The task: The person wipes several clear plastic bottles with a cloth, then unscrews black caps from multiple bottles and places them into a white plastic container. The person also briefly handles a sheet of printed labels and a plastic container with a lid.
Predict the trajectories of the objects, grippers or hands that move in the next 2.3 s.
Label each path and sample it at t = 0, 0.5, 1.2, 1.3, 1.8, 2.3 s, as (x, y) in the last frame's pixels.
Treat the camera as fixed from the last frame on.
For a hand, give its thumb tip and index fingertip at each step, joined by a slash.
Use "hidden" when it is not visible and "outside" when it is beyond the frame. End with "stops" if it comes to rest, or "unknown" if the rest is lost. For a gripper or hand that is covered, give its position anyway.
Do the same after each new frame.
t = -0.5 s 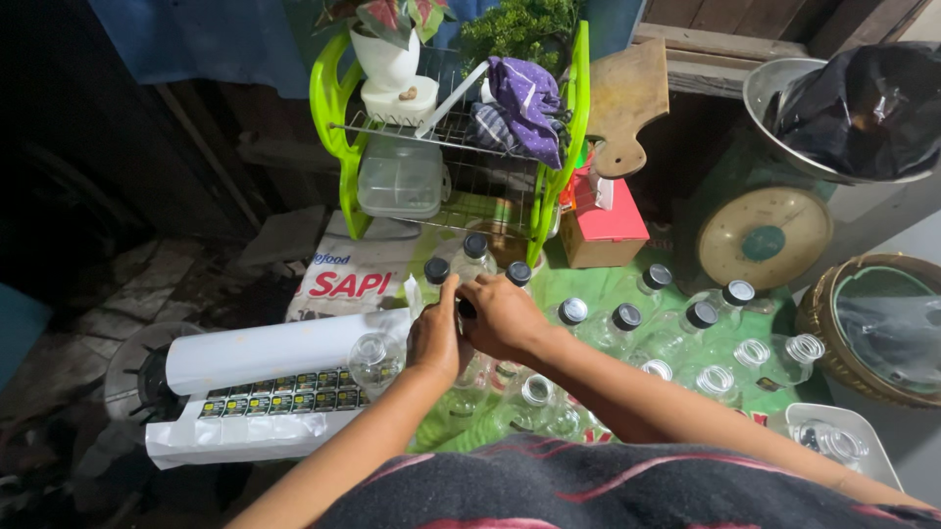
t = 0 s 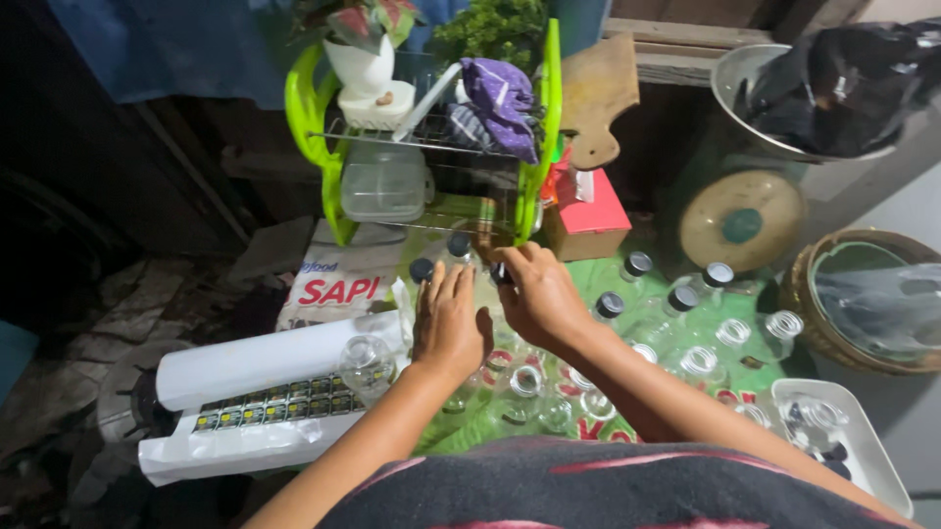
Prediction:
black bottle cap: (500, 273) (644, 293) (876, 369) (903, 384) (904, 430) (821, 435)
left hand: (483, 311)/(466, 264) (616, 315)/(606, 265) (844, 389)/(827, 330) (867, 406)/(849, 346) (884, 439)/(865, 384) (856, 434)/(837, 383)
right hand: (505, 286)/(494, 254) (641, 307)/(642, 271) (871, 384)/(873, 345) (898, 396)/(898, 358) (900, 441)/(898, 410) (823, 449)/(815, 422)

